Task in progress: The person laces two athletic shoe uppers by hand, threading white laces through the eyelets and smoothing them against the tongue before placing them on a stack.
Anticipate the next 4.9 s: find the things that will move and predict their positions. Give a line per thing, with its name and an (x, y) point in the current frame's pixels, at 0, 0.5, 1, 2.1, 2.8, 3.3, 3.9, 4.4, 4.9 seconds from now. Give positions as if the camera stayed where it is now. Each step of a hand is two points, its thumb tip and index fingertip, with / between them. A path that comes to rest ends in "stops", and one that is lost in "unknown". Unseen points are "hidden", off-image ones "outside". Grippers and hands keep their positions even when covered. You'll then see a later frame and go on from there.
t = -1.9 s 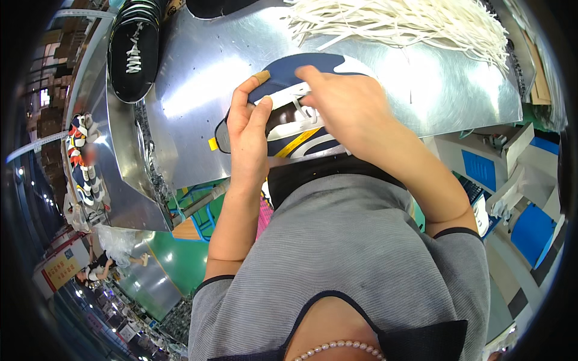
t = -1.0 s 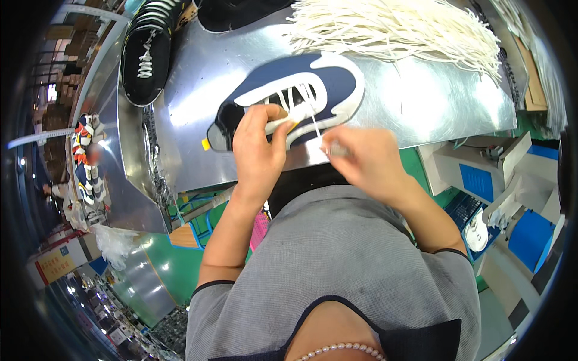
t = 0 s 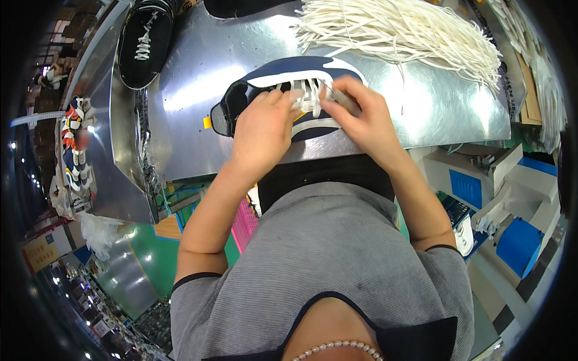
navy and white shoe upper: (294, 97) (290, 97) (288, 95) (287, 101) (283, 109) (300, 112) (295, 118) stops
white shoelace: (313, 97) (311, 94) (319, 94) (310, 100) (301, 119) (322, 118) (320, 124) stops
lacing hook tool: (343, 100) (339, 93) (349, 112) hidden hidden hidden (331, 95) (331, 112) (326, 113)
left hand: (294, 114)/(296, 97) (305, 117)/(294, 99) (306, 112)/(289, 101) (310, 123)/(298, 115) (299, 135)/(291, 137) (308, 141)/(298, 132) (306, 112)/(287, 88) (305, 115)/(287, 92) (293, 117)/(280, 88)
right hand: (324, 105)/(327, 96) (320, 93)/(325, 85) (332, 112)/(340, 102) (316, 112)/(325, 106) (314, 124)/(315, 111) outside (314, 101)/(317, 90) (331, 115)/(333, 108) (331, 109)/(330, 86)

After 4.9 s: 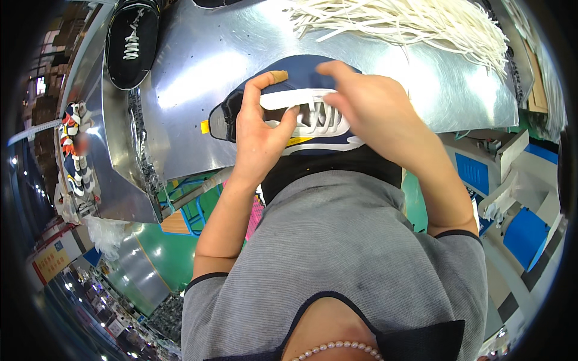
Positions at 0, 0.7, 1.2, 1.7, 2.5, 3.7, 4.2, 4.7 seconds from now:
navy and white shoe upper: (294, 104) (308, 103) (315, 96) (311, 99) (304, 96) (311, 99) stops
white shoelace: (323, 116) (305, 103) (313, 120) (319, 113) (312, 93) (328, 95) (317, 99) (316, 100)
lacing hook tool: (329, 101) (321, 103) (319, 191) (344, 128) (342, 98) (360, 56) (345, 67) (335, 72)
left hand: (292, 106)/(276, 76) (311, 106)/(292, 67) (302, 68)/(287, 57) (301, 125)/(284, 96) (309, 121)/(295, 107) (309, 125)/(295, 97) (302, 124)/(286, 107) (293, 106)/(281, 76)
right hand: (333, 97)/(331, 71) (321, 109)/(315, 96) (318, 177)/(313, 172) (328, 131)/(328, 126) (315, 98)/(321, 104) (348, 65)/(348, 57) (328, 74)/(328, 63) (324, 82)/(327, 74)

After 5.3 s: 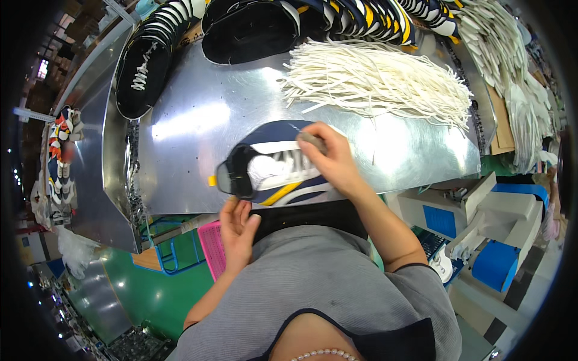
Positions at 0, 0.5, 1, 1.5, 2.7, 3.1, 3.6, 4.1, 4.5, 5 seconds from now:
navy and white shoe upper: (280, 164) (129, 134) (142, 86) stops
white shoelace: (294, 164) (125, 137) (140, 84) stops
navy and white shoe upper: hidden hidden hidden hidden (190, 100) (265, 143) (143, 189) (245, 143) (265, 136) (259, 127)
white shoelace: hidden hidden hidden hidden (349, 74) (485, 104) (333, 158) (322, 131) (315, 115) (294, 126)
lacing hook tool: (312, 140) (359, 89) hidden hidden hidden hidden (343, 121) hidden hidden hidden
stack of nested shoe uppers: (307, 23) (307, 23) (307, 23) (325, 7) (251, 47) stops
left hand: (251, 214)/(233, 196) (156, 106)/(149, 99) (200, 67)/(183, 58) outside (217, 77)/(216, 71) (208, 153)/(223, 136) (63, 219)/(118, 80) unknown
right hand: (296, 147)/(298, 141) (348, 87)/(344, 84) (403, 42)/(402, 38) outside (331, 71)/(336, 72) unknown

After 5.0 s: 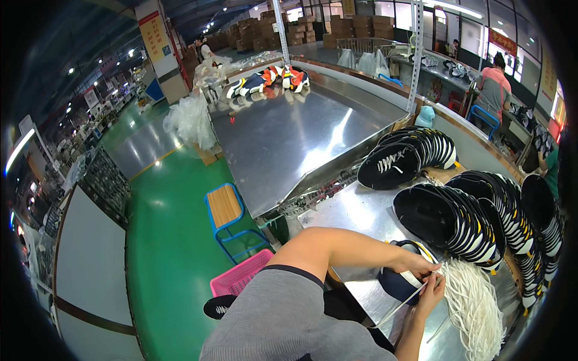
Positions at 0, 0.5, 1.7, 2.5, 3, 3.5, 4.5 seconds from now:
navy and white shoe upper: (408, 273) (405, 272) (402, 276) (384, 273) (391, 273) (408, 270) (396, 284)
white shoelace: (417, 292) (411, 301) (397, 302) (389, 300) (394, 300) (394, 300) (418, 299)
lacing hook tool: hidden hidden (413, 306) (428, 301) (436, 297) (404, 305) (431, 297)
left hand: (440, 266)/(427, 284) (428, 273)/(425, 289) (411, 283)/(413, 280) (397, 289)/(399, 286) (393, 279)/(396, 271) (400, 287)/(405, 279) (403, 302)/(407, 291)
right hand: (435, 274)/(432, 276) (434, 284)/(431, 286) (411, 296)/(412, 295) (411, 298)/(417, 295) (420, 290)/(437, 287) (395, 298)/(396, 300) (424, 292)/(429, 289)

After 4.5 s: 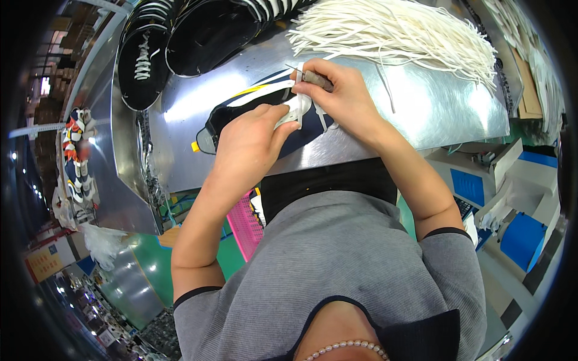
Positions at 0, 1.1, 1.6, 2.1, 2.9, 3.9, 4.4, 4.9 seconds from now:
navy and white shoe upper: (269, 117) (279, 116) (280, 124) (273, 116) (277, 114) (287, 111) (290, 109) (294, 112)
white shoelace: (305, 99) (304, 96) (303, 117) (317, 153) (308, 138) (206, 134) (208, 132) (201, 123)
lacing hook tool: (315, 79) (320, 115) (343, 101) (370, 84) (353, 84) (370, 77) (371, 79) (373, 83)
left hand: (294, 125)/(284, 109) (300, 130)/(299, 112) (297, 146)/(305, 131) (292, 146)/(290, 135) (275, 115)/(277, 112) (117, 184)/(117, 185) (120, 167)/(117, 171) (103, 153)/(102, 154)
right hand: (297, 88)/(298, 78) (316, 121)/(325, 111) (322, 140)/(319, 122) (349, 102)/(363, 78) (325, 87)/(341, 82) (341, 76)/(355, 76) (346, 80)/(361, 84) (349, 82)/(362, 88)

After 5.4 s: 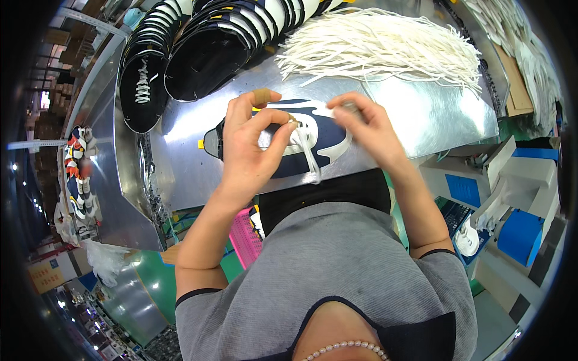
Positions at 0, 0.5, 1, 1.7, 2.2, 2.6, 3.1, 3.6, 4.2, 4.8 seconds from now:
white shoelace: (305, 149) (309, 148) (310, 152) (315, 152) (313, 170) (318, 147) (308, 135) (306, 144) (300, 140) (311, 150)
lacing hook tool: (350, 113) (322, 120) (318, 121) (329, 129) (321, 114) (315, 103) (307, 99) (308, 94) (324, 160) (344, 146)
left hand: (289, 128)/(286, 122) (262, 135)/(260, 146) (277, 125)/(282, 133) (295, 126)/(290, 121) (299, 140)/(301, 131) (294, 131)/(292, 119) (277, 151)/(284, 144) (280, 169)/(276, 167) (287, 160)/(278, 158) (295, 176)/(290, 169)
right hand: (331, 114)/(329, 114) (303, 125)/(308, 115) (303, 127)/(312, 109) (316, 128)/(319, 122) (303, 133)/(308, 118) (310, 103)/(309, 97) (303, 101)/(307, 98) (305, 97)/(309, 90) (310, 163)/(315, 146) (324, 144)/(328, 140)

